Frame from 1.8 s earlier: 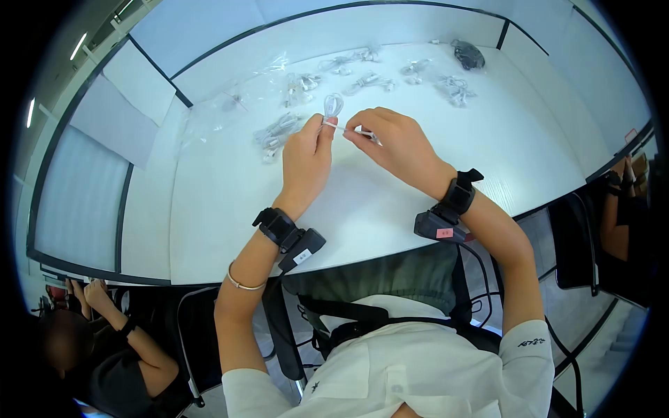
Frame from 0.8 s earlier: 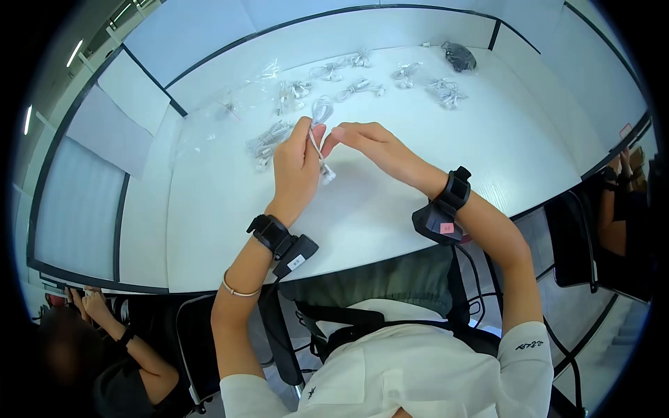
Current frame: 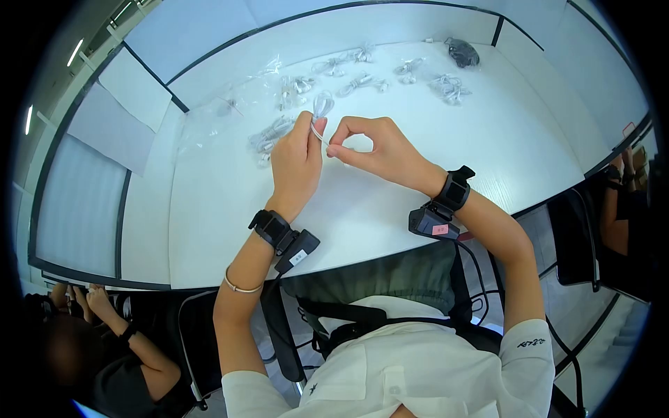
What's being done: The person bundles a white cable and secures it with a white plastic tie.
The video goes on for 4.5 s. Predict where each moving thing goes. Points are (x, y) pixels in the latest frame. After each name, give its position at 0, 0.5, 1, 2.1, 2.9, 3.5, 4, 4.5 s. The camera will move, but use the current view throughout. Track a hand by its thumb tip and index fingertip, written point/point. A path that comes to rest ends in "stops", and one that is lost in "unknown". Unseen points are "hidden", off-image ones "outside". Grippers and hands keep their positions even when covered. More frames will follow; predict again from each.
coiled white earphone cable: (319, 119) (315, 117) (314, 117) (340, 123) (346, 144) (343, 139) (342, 141) (342, 133)
left hand: (316, 127)/(312, 130) (318, 120)/(309, 129) (317, 119)/(310, 129) (334, 126)/(327, 133) (348, 150)/(348, 141) (348, 145)/(345, 137) (349, 143)/(352, 135) (344, 136)/(340, 139)
right hand: (333, 152)/(342, 151) (337, 149)/(345, 142) (334, 149)/(337, 144) (349, 126)/(336, 127) (350, 128)/(344, 126) (354, 128)/(347, 125) (352, 141)/(343, 130) (352, 137)/(348, 121)

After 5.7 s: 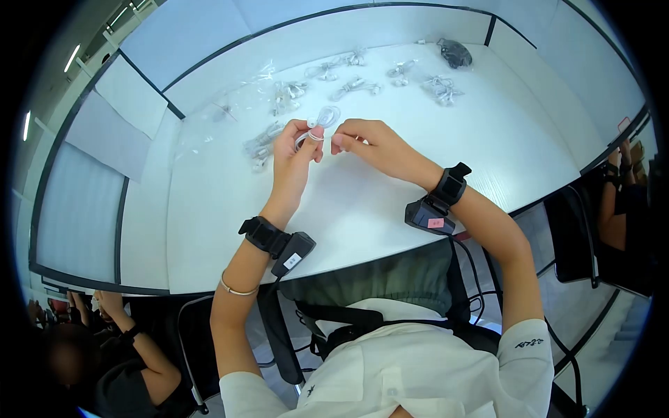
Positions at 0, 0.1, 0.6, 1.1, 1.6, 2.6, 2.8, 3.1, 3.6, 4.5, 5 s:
coiled white earphone cable: (319, 125) (317, 125) (327, 127) (328, 132) (331, 135) (332, 138) (334, 139) (334, 143) (336, 143) (332, 137) (333, 134)
left hand: (319, 123)/(315, 130) (317, 125)/(315, 130) (327, 130)/(323, 132) (332, 135)/(328, 137) (335, 138)/(333, 138) (331, 140)/(323, 141) (331, 139)/(324, 142) (330, 140)/(326, 143) (331, 141)/(329, 144) (328, 133)/(334, 131) (324, 128)/(329, 136)
right hand: (338, 138)/(338, 149) (342, 132)/(342, 143) (341, 141)/(343, 136) (345, 135)/(331, 118) (338, 131)/(332, 126) (336, 139)/(335, 135) (337, 141)/(335, 136) (338, 147)/(337, 139) (344, 145)/(340, 138) (343, 140)/(334, 131) (339, 135)/(333, 127)

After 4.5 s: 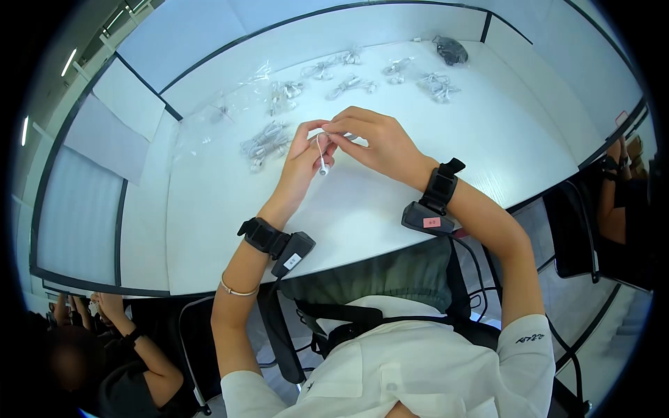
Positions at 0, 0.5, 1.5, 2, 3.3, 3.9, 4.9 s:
left hand: (324, 131)/(331, 130) (321, 127)/(326, 135) (322, 130)/(329, 134) (326, 135)/(331, 139) (326, 132)/(330, 139) (320, 129)/(324, 136) (315, 123)/(319, 138)

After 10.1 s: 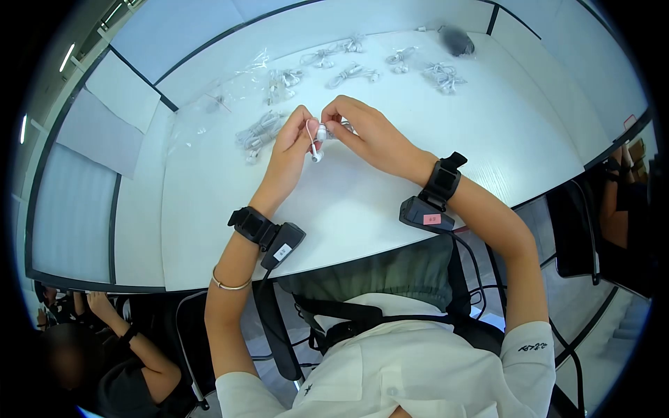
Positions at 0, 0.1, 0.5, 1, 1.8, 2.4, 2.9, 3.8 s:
coiled white earphone cable: (323, 131) (323, 130) (325, 124) (323, 121) (328, 133) (331, 124) (311, 113) (337, 133)
left hand: (316, 116)/(314, 134) (315, 116)/(314, 134) (313, 115)/(314, 130) (309, 113)/(309, 126) (321, 120)/(322, 134) (318, 117)/(324, 123) (301, 110)/(305, 115) (326, 124)/(334, 128)
right hand: (333, 126)/(329, 121) (331, 127)/(328, 122) (330, 124)/(331, 116) (330, 135)/(327, 118) (334, 127)/(334, 127) (335, 109)/(338, 102) (315, 151)/(324, 141) (360, 83)/(364, 98)

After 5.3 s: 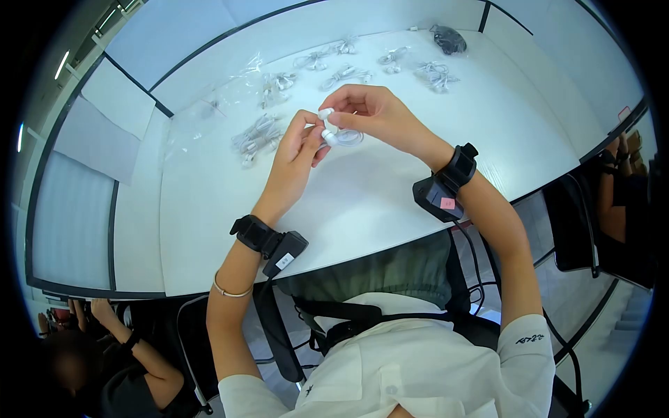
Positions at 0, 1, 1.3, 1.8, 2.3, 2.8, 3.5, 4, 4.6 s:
left hand: (321, 127)/(325, 132) (311, 125)/(314, 126) (313, 125)/(316, 125) (317, 126)/(317, 132) (316, 123)/(320, 130) (312, 120)/(314, 130) stops
right hand: (332, 118)/(323, 112) (331, 126)/(326, 120) (330, 129)/(324, 122) (328, 133)/(324, 130) (330, 129)/(325, 125) (327, 127)/(318, 121) (330, 131)/(324, 119) (330, 127)/(331, 123) (331, 128)/(333, 125)

